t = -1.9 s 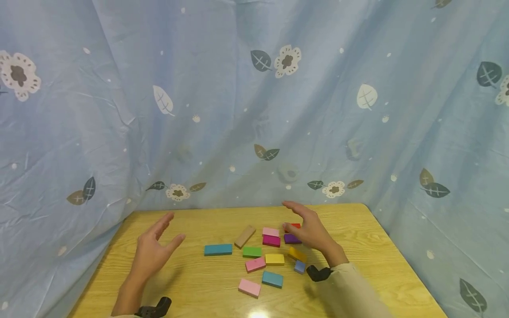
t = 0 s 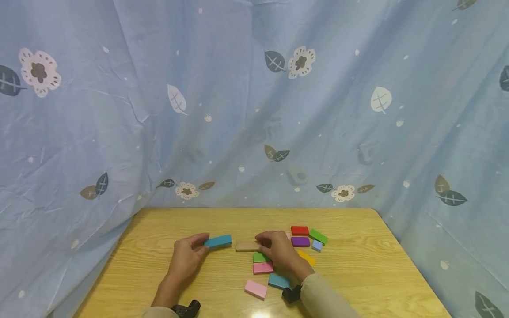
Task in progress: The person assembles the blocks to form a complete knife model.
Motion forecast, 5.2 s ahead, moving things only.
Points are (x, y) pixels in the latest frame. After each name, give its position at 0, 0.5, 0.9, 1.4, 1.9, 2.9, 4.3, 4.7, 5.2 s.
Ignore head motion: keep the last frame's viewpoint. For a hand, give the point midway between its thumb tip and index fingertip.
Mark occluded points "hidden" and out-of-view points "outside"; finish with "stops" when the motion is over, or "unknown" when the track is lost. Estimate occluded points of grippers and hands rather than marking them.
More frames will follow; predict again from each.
long teal block: (218, 242) (229, 248) stops
left hand: (209, 243) (221, 247) stops
right hand: (258, 245) (266, 249) (265, 249) (264, 248) (265, 247) (290, 241) (296, 246) (292, 244) (283, 246)

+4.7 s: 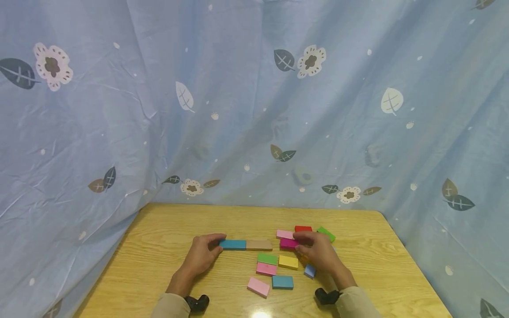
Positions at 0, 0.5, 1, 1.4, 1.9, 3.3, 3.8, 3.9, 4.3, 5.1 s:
light pink block: (285, 234) (285, 234) (285, 234) (285, 234) (285, 234) (285, 234) (286, 234) (289, 235) (299, 244) (303, 254)
right hand: (296, 244) (287, 246) (286, 246) (286, 246) (287, 247) (294, 234) (293, 235) (296, 236) (306, 244) (309, 257)

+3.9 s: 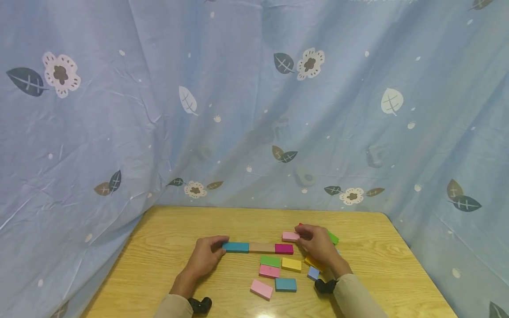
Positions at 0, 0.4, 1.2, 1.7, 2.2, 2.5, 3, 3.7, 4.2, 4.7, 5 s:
light pink block: (291, 237) (301, 245) (305, 255) (304, 252) stops
right hand: (298, 237) (308, 245) (312, 258) (310, 253) (309, 250) (309, 249) (308, 248) (308, 248) (308, 248) (314, 248) (320, 255)

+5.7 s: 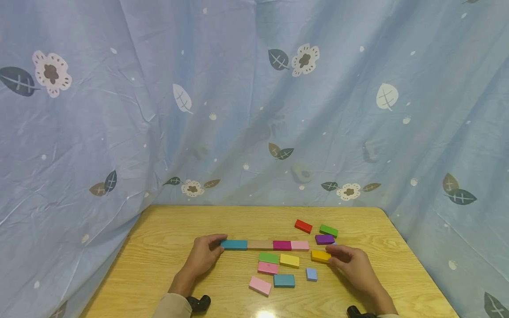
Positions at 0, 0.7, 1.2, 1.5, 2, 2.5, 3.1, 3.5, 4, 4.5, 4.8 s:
orange block: (321, 257) (321, 246) stops
right hand: (328, 255) (328, 245) (325, 245) (324, 245) (323, 245) (323, 246) (323, 245) (321, 245) (300, 257) (294, 261) (292, 257)

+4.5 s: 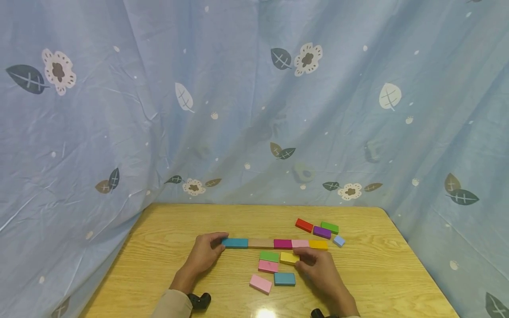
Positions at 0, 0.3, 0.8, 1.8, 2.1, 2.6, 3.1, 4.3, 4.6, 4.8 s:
right hand: (295, 259) (293, 256) (292, 259) (290, 255) (290, 254) (280, 257) (269, 270) (275, 268) (275, 258) (273, 255)

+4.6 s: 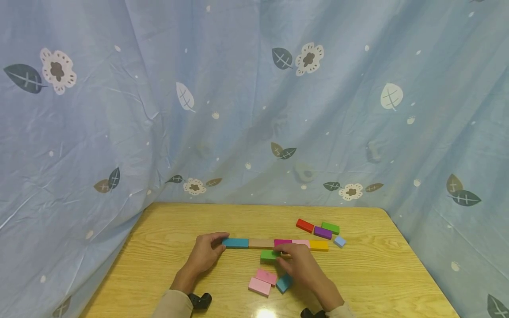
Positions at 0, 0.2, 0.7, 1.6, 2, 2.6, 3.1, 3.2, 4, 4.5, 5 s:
short teal block: (285, 283) (285, 283) (285, 283) (285, 283) (285, 283) (285, 283) (288, 284) (288, 285) (277, 261) (272, 264) (271, 263)
right hand: (275, 258) (273, 256) (272, 255) (273, 255) (274, 255) (284, 269) (291, 283) (291, 283) (285, 263) (277, 267) (274, 266)

